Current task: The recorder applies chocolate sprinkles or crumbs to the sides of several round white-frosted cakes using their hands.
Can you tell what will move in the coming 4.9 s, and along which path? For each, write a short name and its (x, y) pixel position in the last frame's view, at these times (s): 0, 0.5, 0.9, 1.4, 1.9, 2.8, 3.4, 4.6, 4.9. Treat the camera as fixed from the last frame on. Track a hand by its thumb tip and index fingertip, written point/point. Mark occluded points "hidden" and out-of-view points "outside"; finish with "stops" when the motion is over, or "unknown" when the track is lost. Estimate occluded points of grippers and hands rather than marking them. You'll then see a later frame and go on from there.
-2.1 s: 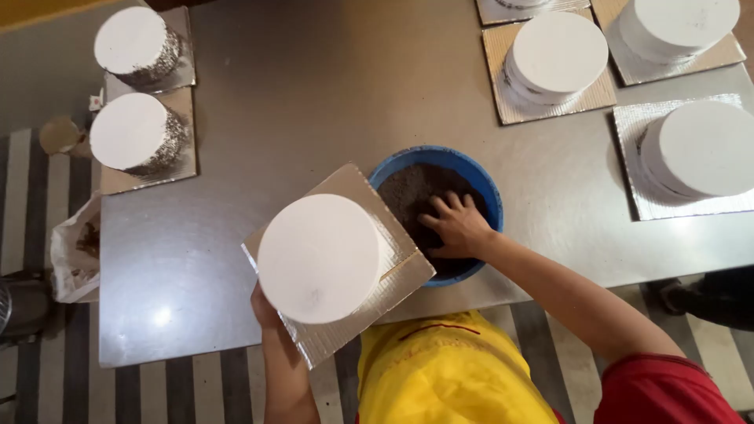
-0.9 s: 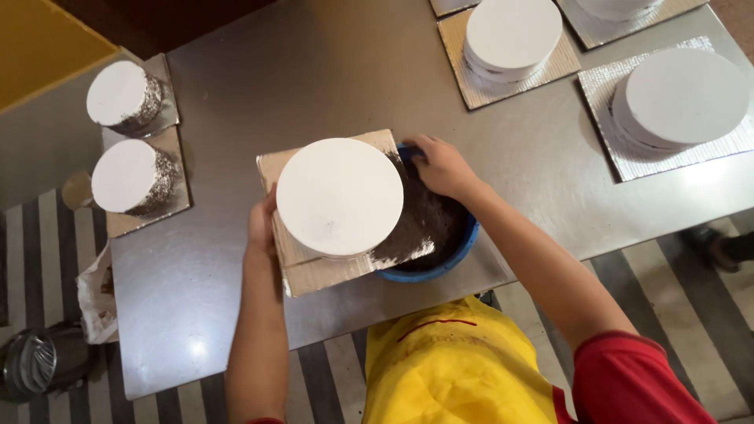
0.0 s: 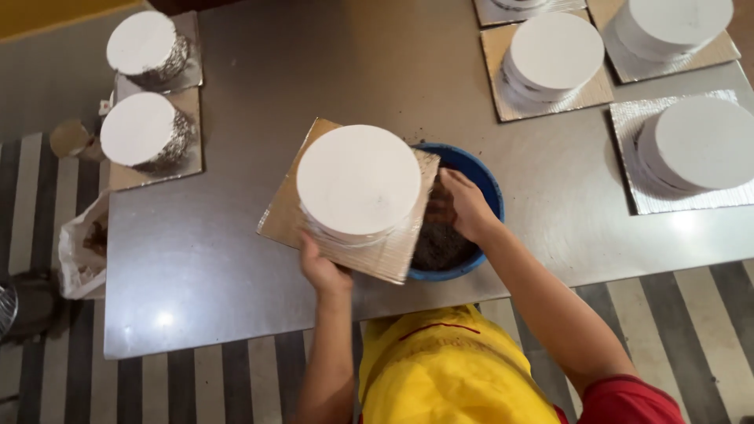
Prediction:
round white-frosted cake on foil board: (357, 188) (381, 242) (351, 248) (349, 232) (378, 207) (359, 181) (357, 206) (348, 235) (351, 223)
left hand: (301, 234)/(321, 214) (305, 247)/(334, 236) (298, 256)/(308, 247) (286, 220)/(301, 215) (317, 241)/(339, 221) (285, 188)/(305, 176) (308, 268)/(317, 243) (295, 240)/(308, 230) (287, 212)/(309, 203)
right hand: (445, 175)/(438, 169) (414, 157)/(421, 163) (434, 248)/(426, 208) (447, 164)/(432, 166) (469, 183)/(456, 160) (452, 196)/(423, 179) (433, 189)/(423, 178) (438, 233)/(434, 210) (456, 163)/(440, 167)

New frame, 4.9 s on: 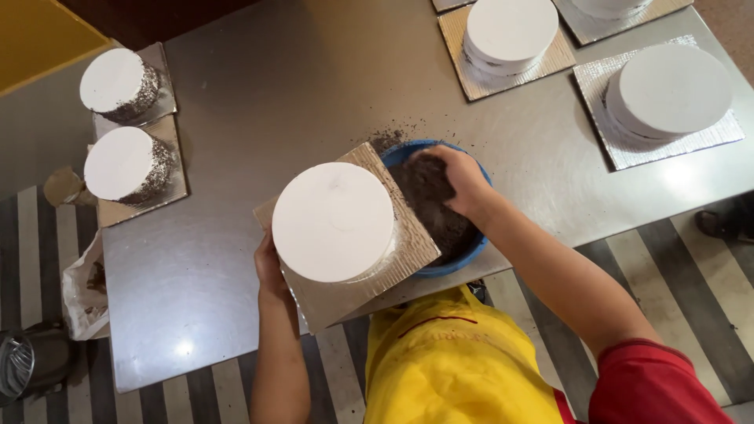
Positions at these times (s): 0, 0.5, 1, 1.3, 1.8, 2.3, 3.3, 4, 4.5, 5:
round white-frosted cake on foil board: (336, 226) (371, 197) (346, 185) (344, 184) (346, 210) (358, 257) (349, 234) (356, 205) (351, 203) (343, 197)
left hand: (271, 225)/(291, 212) (317, 241)/(335, 218) (272, 184)/(291, 172) (281, 216)/(295, 199) (316, 272)/(332, 250) (299, 266)/(321, 248) (286, 229)/(308, 216) (287, 202)/(309, 191) (285, 231)/(300, 215) (299, 254)/(311, 233)
right hand: (428, 151)/(413, 158) (449, 149)/(439, 134) (429, 164)/(407, 155) (434, 184)/(412, 168) (415, 168)/(400, 171) (409, 173)/(418, 163) (420, 161)/(408, 162) (432, 168)/(412, 145) (440, 206)/(421, 193) (432, 212)/(419, 192)

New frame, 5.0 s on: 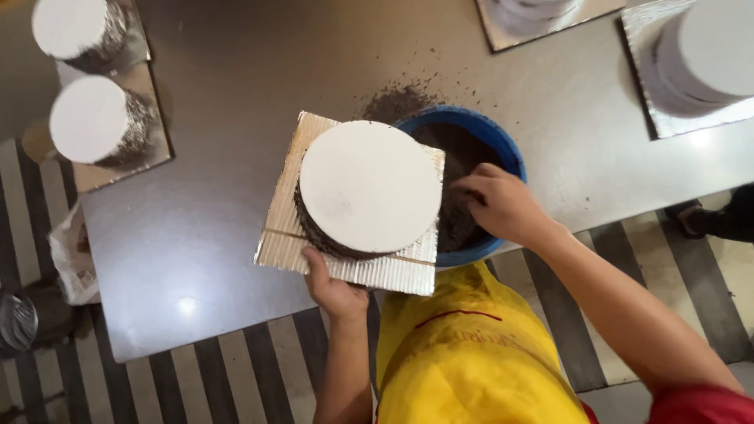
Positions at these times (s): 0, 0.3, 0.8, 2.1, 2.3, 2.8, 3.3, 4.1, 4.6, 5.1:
round white-frosted cake on foil board: (366, 192) (338, 160) (343, 173) (173, 265) (128, 246) (100, 218) (108, 228) stops
round white-frosted cake on foil board: (542, 11) (542, 11) (542, 11) (542, 11) (542, 11) (542, 11) (542, 11) (492, 9) (367, 161) (322, 214)
left hand: (305, 249)/(317, 220) (291, 248)/(309, 219) (267, 240)/(292, 219) (233, 316)/(214, 295) (194, 281)/(171, 275) (183, 251)/(170, 255) (374, 151)/(376, 132) (417, 59)/(420, 48) unknown
right hand: (464, 202)/(450, 175) (457, 204)/(455, 187) (482, 209)/(459, 188) (392, 220)/(381, 196) (421, 238)/(411, 216) (448, 257)/(442, 231) (577, 126)/(588, 107) (560, 56)/(557, 59) (468, 160)/(450, 150) (427, 204)/(432, 155)

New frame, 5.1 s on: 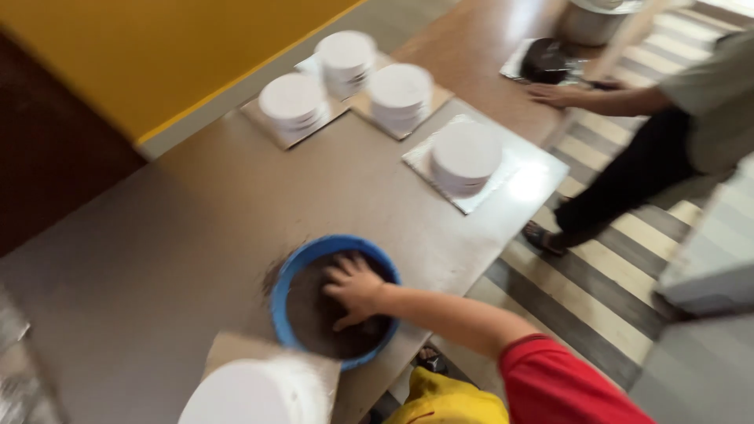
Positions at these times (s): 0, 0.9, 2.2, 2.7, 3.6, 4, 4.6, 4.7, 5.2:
round white-frosted cake on foil board: (253, 397) (267, 335) (278, 316) (262, 360) (275, 344) (280, 326) (254, 316) (255, 322) (318, 351)
left hand: (248, 420)/(254, 400) (215, 402)/(231, 370) unknown
right hand: (340, 330)/(327, 289) (328, 269)/(309, 263) (308, 249)/(297, 259) (318, 312)/(311, 299) (328, 266)/(311, 266) (323, 249)/(319, 243) (345, 297)/(319, 288) (343, 292)/(322, 289) (296, 284)/(293, 299)

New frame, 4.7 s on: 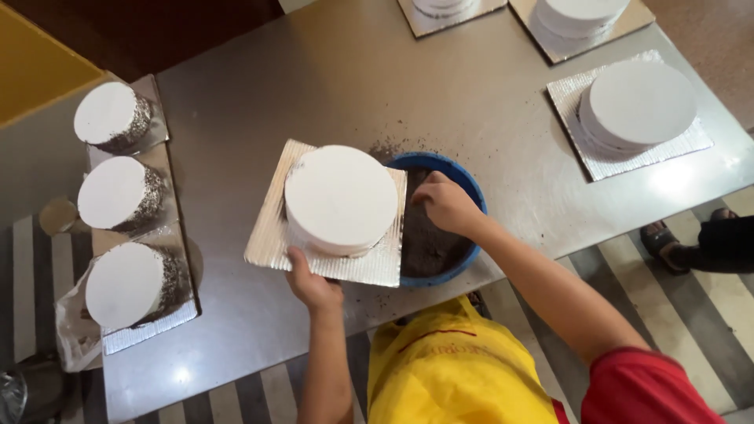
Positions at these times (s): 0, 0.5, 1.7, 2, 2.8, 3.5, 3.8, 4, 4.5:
round white-frosted cake on foil board: (341, 203) (381, 252) (350, 236) (364, 214) (341, 194) (384, 264) (356, 259) (350, 265) (344, 243)
left hand: (289, 247)/(295, 228) (301, 290)/(333, 268) (286, 244)/(303, 225) (317, 260)/(333, 240) (288, 232)/(299, 216) (306, 278)/(333, 263) (298, 277)/(315, 260) (299, 280)/(312, 267) (285, 250)/(301, 238)
right hand: (427, 206)/(408, 195) (386, 182)/(378, 194) (419, 174)/(401, 173) (437, 175)/(421, 162) (435, 208)/(411, 189) (400, 178)/(399, 188) (421, 213)/(413, 200) (429, 247)/(414, 213) (420, 173)/(406, 177)

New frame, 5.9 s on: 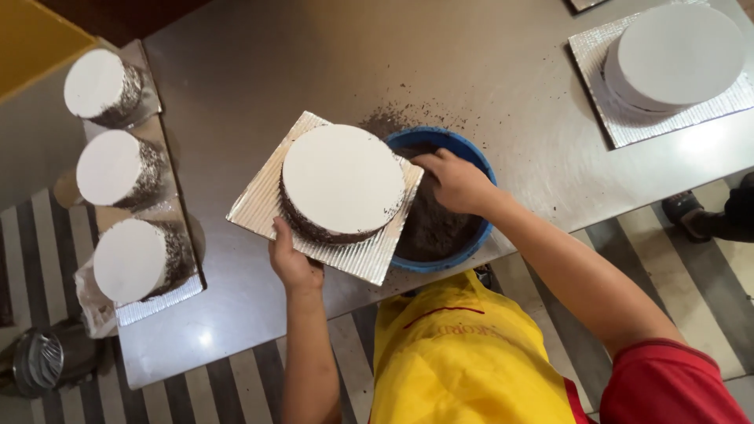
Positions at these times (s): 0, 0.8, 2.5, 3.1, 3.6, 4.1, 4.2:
round white-frosted cake on foil board: (341, 185) (336, 235) (175, 27) hidden hidden (180, 51) (180, 51)
round white-frosted cake on foil board: (675, 59) (675, 59) (675, 59) (675, 59) (628, 87) (389, 208) (343, 241)
left hand: (274, 217)/(286, 200) (271, 255)/(288, 243) (235, 82)/(234, 87) (535, 67)/(535, 44) (535, 97)/(552, 83) (316, 218)/(336, 204) (290, 260)/(300, 244)
right hand: (435, 185)/(419, 173) (496, 219)/(486, 215) unknown

